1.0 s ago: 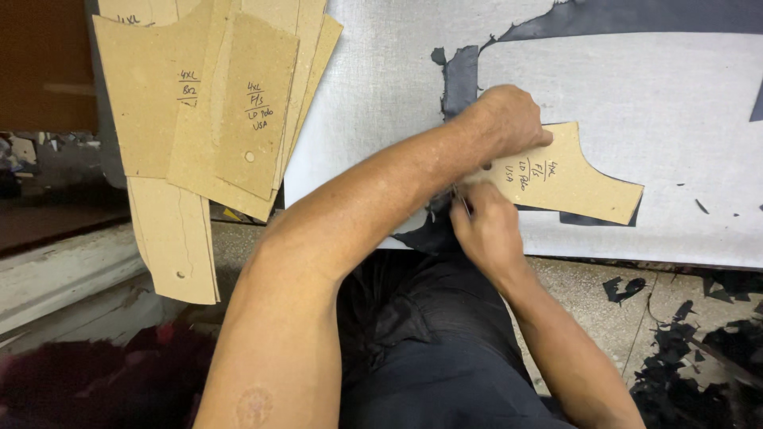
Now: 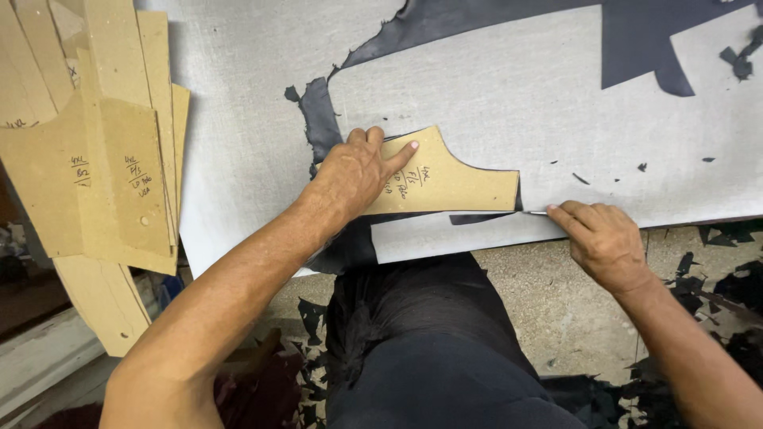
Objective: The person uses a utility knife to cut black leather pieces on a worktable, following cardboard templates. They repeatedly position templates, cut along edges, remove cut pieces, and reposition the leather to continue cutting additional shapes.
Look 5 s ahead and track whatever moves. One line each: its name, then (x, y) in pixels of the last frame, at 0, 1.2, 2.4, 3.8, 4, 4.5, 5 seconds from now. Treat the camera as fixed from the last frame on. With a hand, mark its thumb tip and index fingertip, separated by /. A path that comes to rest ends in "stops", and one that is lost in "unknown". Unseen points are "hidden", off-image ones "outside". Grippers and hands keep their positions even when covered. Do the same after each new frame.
metal utility knife: (542, 213) (497, 266) (530, 188) (539, 154) (566, 137) outside outside
curved cardboard template: (432, 179) (417, 179) outside stops
curved black leather panel: hidden (460, 165) (199, 53) stops
long black leather offcut: (348, 248) (348, 248) (328, 170) (436, 175) (460, 168) (464, 160) (455, 162)
left hand: (356, 173)/(412, 145) (399, 199)/(400, 133) (287, 131)/(277, 143) (428, 229)/(414, 177) (451, 233)/(435, 169) (558, 199)/(554, 129) (534, 203)/(529, 138)
right hand: (566, 219)/(544, 208) (505, 264)/(497, 252) (542, 191)/(549, 187) (529, 163)/(538, 165) (557, 133)/(565, 136) outside outside

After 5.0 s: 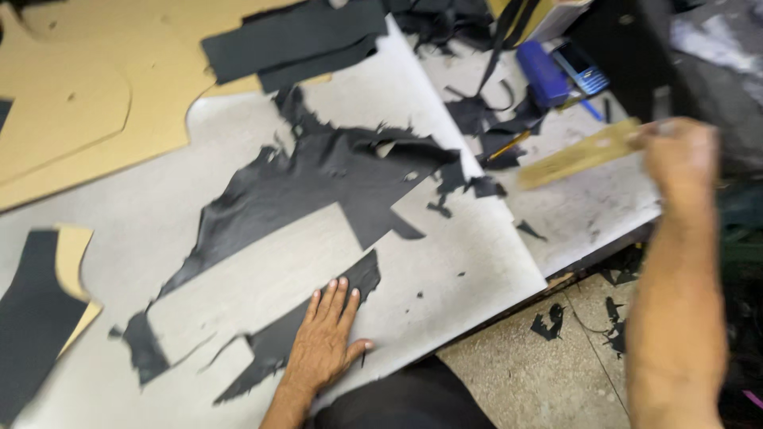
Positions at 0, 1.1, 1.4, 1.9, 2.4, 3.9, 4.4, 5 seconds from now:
metal utility knife: (662, 113) (388, 272) (372, 270) (336, 357) (321, 374) (468, 359) (493, 295) (462, 296)
long black leather offcut: (286, 337) (269, 364) (277, 363) (270, 371) (275, 371) (294, 349) (294, 349) outside
narrow rectangular template: (579, 155) (320, 307) (320, 308) (333, 305) (347, 298) (517, 212) hidden hidden
small triangular black leather scrap: hidden hidden hidden (384, 271) (384, 271) (384, 271) (384, 271) (436, 320)
left hand: (372, 345)/(350, 292) (382, 353)/(349, 303) (383, 328)/(363, 286) (322, 306)/(342, 298) (329, 310)/(352, 291) (509, 243)/(498, 219) (162, 309)/(116, 297) (439, 401)/(457, 377)
right hand: (619, 137)/(617, 131) (400, 287)/(397, 268) (386, 291)/(382, 273) (342, 367)/(341, 344) (330, 390)/(321, 368) (494, 364)/(477, 353) (486, 304)/(496, 298) (457, 309)/(470, 302)

